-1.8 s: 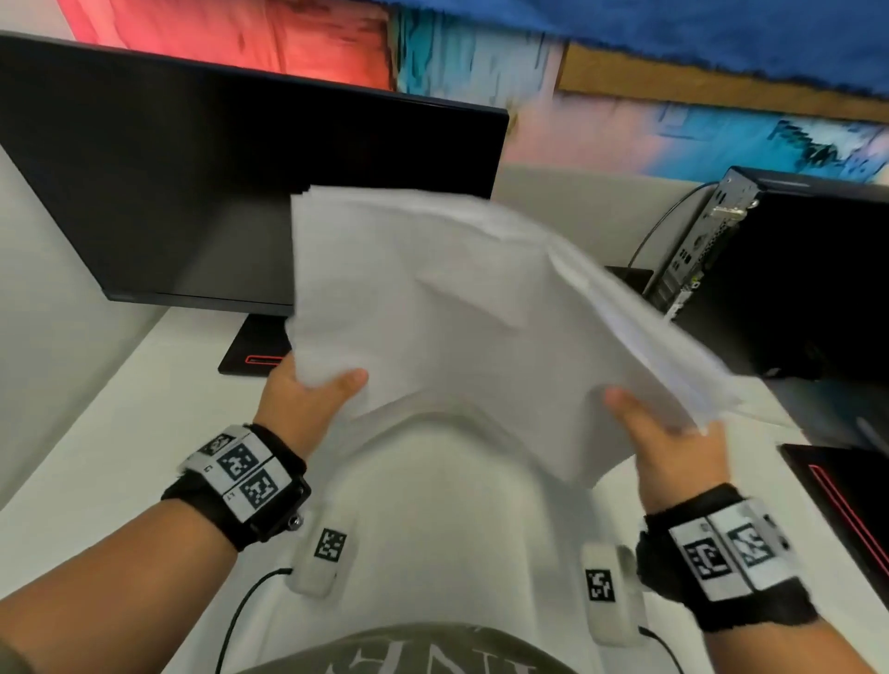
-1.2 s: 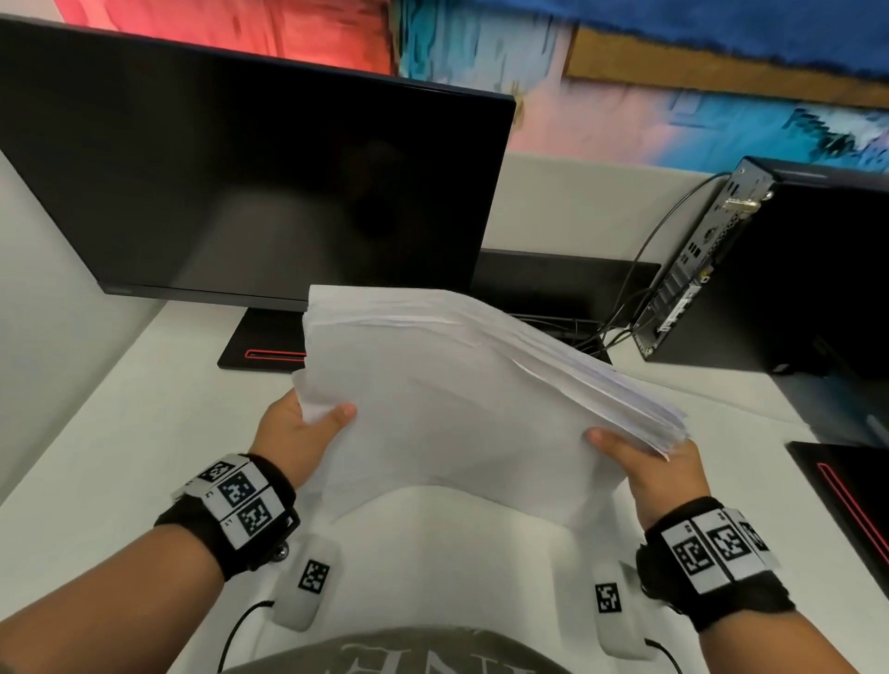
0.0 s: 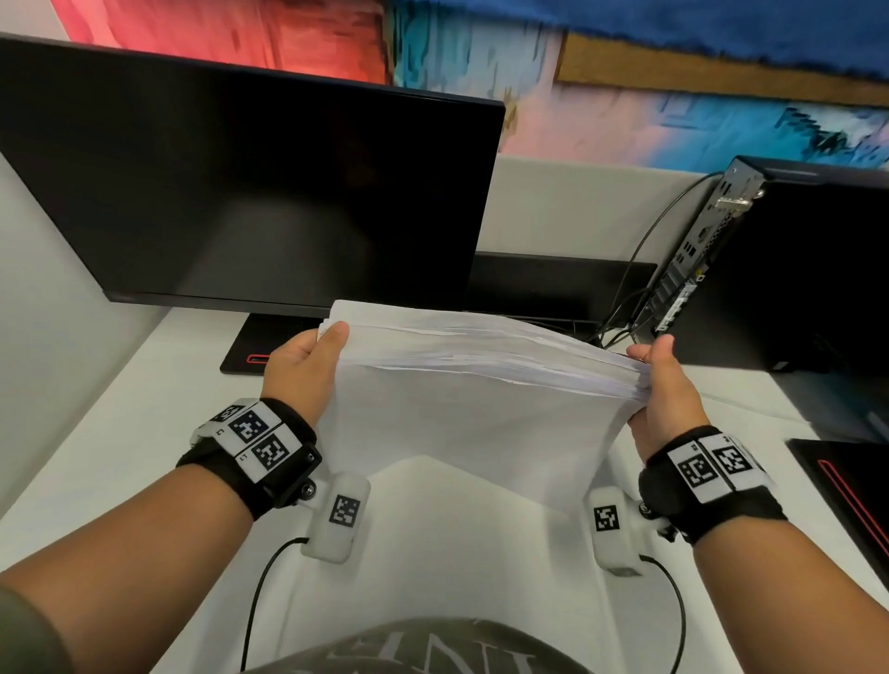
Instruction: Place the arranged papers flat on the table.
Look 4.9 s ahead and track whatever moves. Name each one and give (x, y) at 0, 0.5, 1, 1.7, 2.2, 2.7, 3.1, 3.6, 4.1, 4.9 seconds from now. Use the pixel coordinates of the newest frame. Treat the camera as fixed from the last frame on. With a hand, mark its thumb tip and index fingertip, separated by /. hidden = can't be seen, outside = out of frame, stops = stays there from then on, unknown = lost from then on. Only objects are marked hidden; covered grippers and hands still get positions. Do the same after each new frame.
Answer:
stack of white papers: (479, 396) (481, 396) (470, 393) (439, 404) (444, 389) (435, 396) (437, 394) (437, 374) (436, 402) (440, 404)
left hand: (344, 323)/(345, 357) (331, 316)/(333, 355) (308, 313)/(306, 352) (317, 359)/(312, 354) (349, 392)/(326, 363) (301, 331)/(309, 337) (331, 367)/(305, 337) (335, 383)/(322, 366) (297, 346)/(313, 344) (300, 345)/(312, 352)
right hand: (649, 332)/(618, 341) (593, 451)/(597, 415) (571, 472)/(584, 405) (546, 394)/(549, 379) (549, 402)/(581, 386) (574, 356)/(572, 353) (560, 367)/(598, 335) (537, 416)/(556, 399) (581, 358)/(583, 367) (579, 351)/(579, 356)

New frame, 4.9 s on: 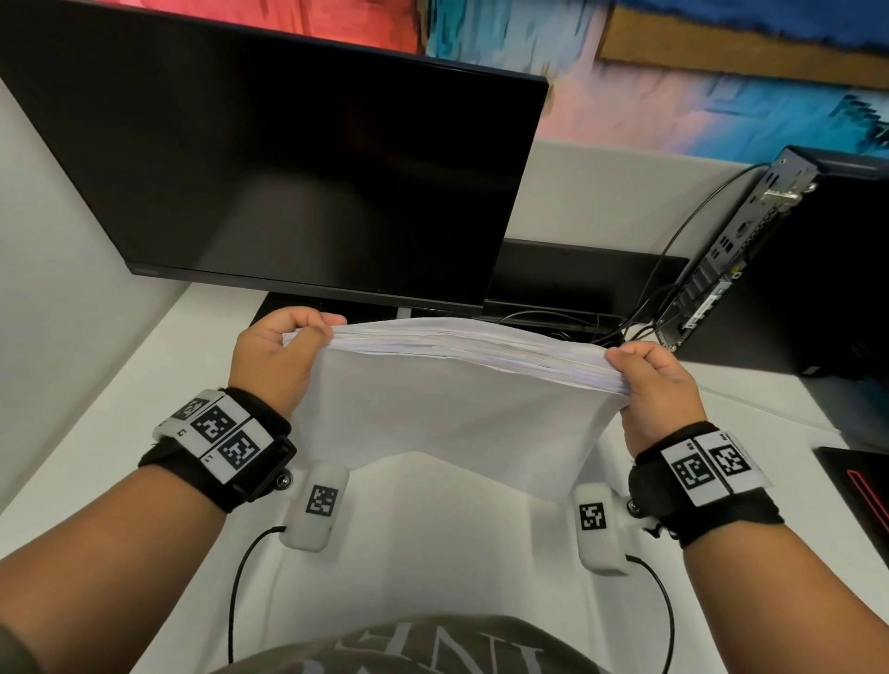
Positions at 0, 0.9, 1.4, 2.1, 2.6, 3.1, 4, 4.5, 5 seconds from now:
stack of white papers: (463, 393) (464, 386) (456, 382) (450, 398) (476, 388) (471, 385) (485, 392) (487, 398) (486, 373)
left hand: (322, 327)/(335, 334) (325, 313)/(329, 318) (359, 359)/(325, 310) (359, 385)/(340, 367) (374, 341)/(354, 327) (350, 334)/(353, 317) (388, 383)/(377, 343) (373, 375)/(371, 348) (404, 366)/(379, 336)
right hand: (609, 346)/(610, 351) (598, 427)/(600, 399) (558, 388)/(569, 346) (553, 378)/(569, 363) (613, 369)/(623, 377) (619, 348)/(630, 369) (596, 418)/(592, 361) (594, 431)/(598, 387) (571, 401)/(598, 387)

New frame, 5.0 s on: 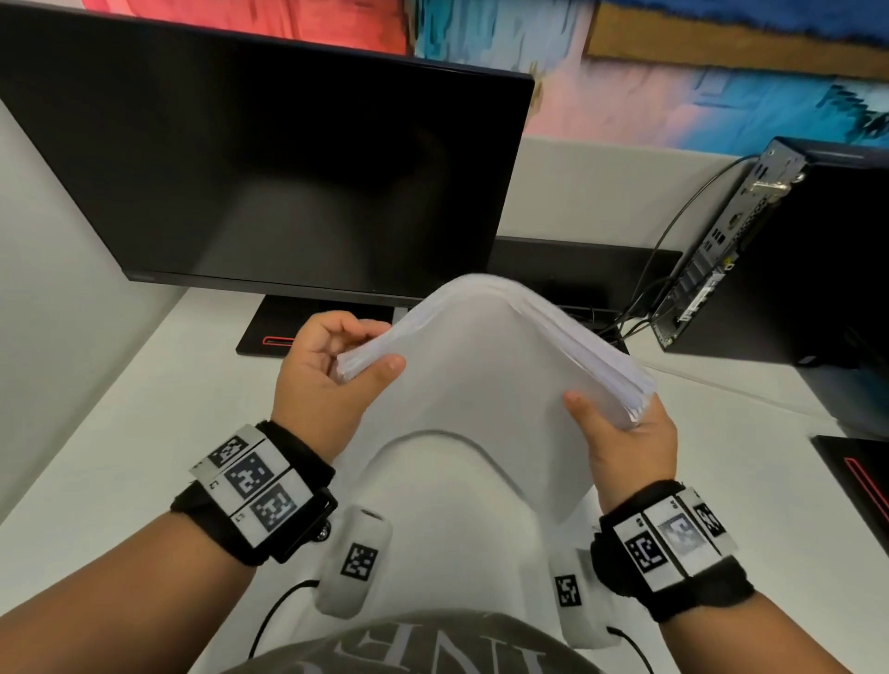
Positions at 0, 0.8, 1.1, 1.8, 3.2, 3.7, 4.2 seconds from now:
stack of white papers: (479, 368) (481, 411) (491, 409) (495, 339) (471, 385) (478, 391) (484, 374)
left hand: (399, 364)/(372, 334) (422, 355)/(407, 248) (465, 361)/(437, 369) (422, 334)/(411, 296) (418, 350)/(399, 301) (428, 374)/(407, 325) (427, 373)/(409, 358)
right hand: (565, 394)/(591, 380) (543, 377)/(550, 377) (523, 353)/(527, 333) (564, 313)/(598, 272) (531, 392)/(548, 355) (539, 394)/(559, 348) (568, 339)/(662, 265)

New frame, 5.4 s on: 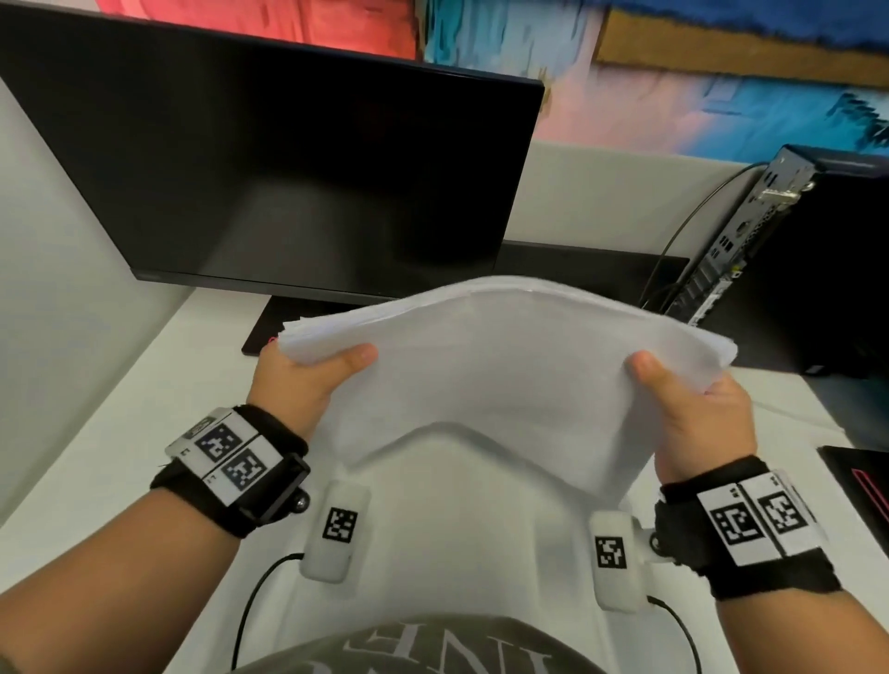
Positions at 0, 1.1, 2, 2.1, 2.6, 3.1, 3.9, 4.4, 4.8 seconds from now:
stack of white papers: (493, 368) (484, 405) (487, 420) (474, 415) (477, 391) (482, 343) (489, 361) stops
left hand: (380, 358)/(359, 331) (369, 336)/(375, 321) (425, 381)/(404, 273) (465, 392)/(472, 287) (416, 320)/(415, 324) (400, 335)/(388, 314) (429, 360)/(418, 319) (400, 400)/(409, 393) (392, 393)/(393, 390)
right hand: (624, 366)/(634, 350) (616, 397)/(606, 378) (574, 417)/(592, 389) (562, 403)/(580, 379) (627, 407)/(619, 371) (550, 341)/(592, 304) (560, 365)/(577, 320) (529, 392)/(543, 366) (539, 385)/(554, 368)

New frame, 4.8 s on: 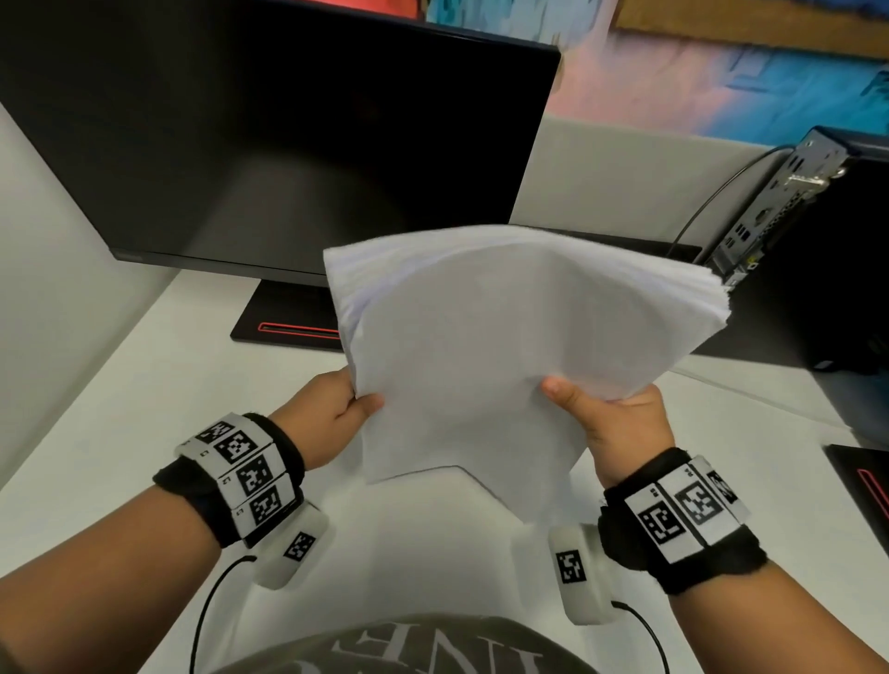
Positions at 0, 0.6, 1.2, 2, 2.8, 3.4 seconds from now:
stack of white papers: (489, 354) (502, 410) (476, 461) stops
left hand: (387, 389)/(388, 384) (423, 429)/(424, 411) (414, 461)/(408, 468) (401, 454)/(385, 462) (404, 431)/(390, 457) (404, 435)/(389, 462)
right hand: (544, 385)/(561, 369) (534, 446)/(545, 425) (519, 461)/(536, 449) (534, 444)/(564, 436) (558, 456)/(553, 466) (559, 461)/(554, 467)

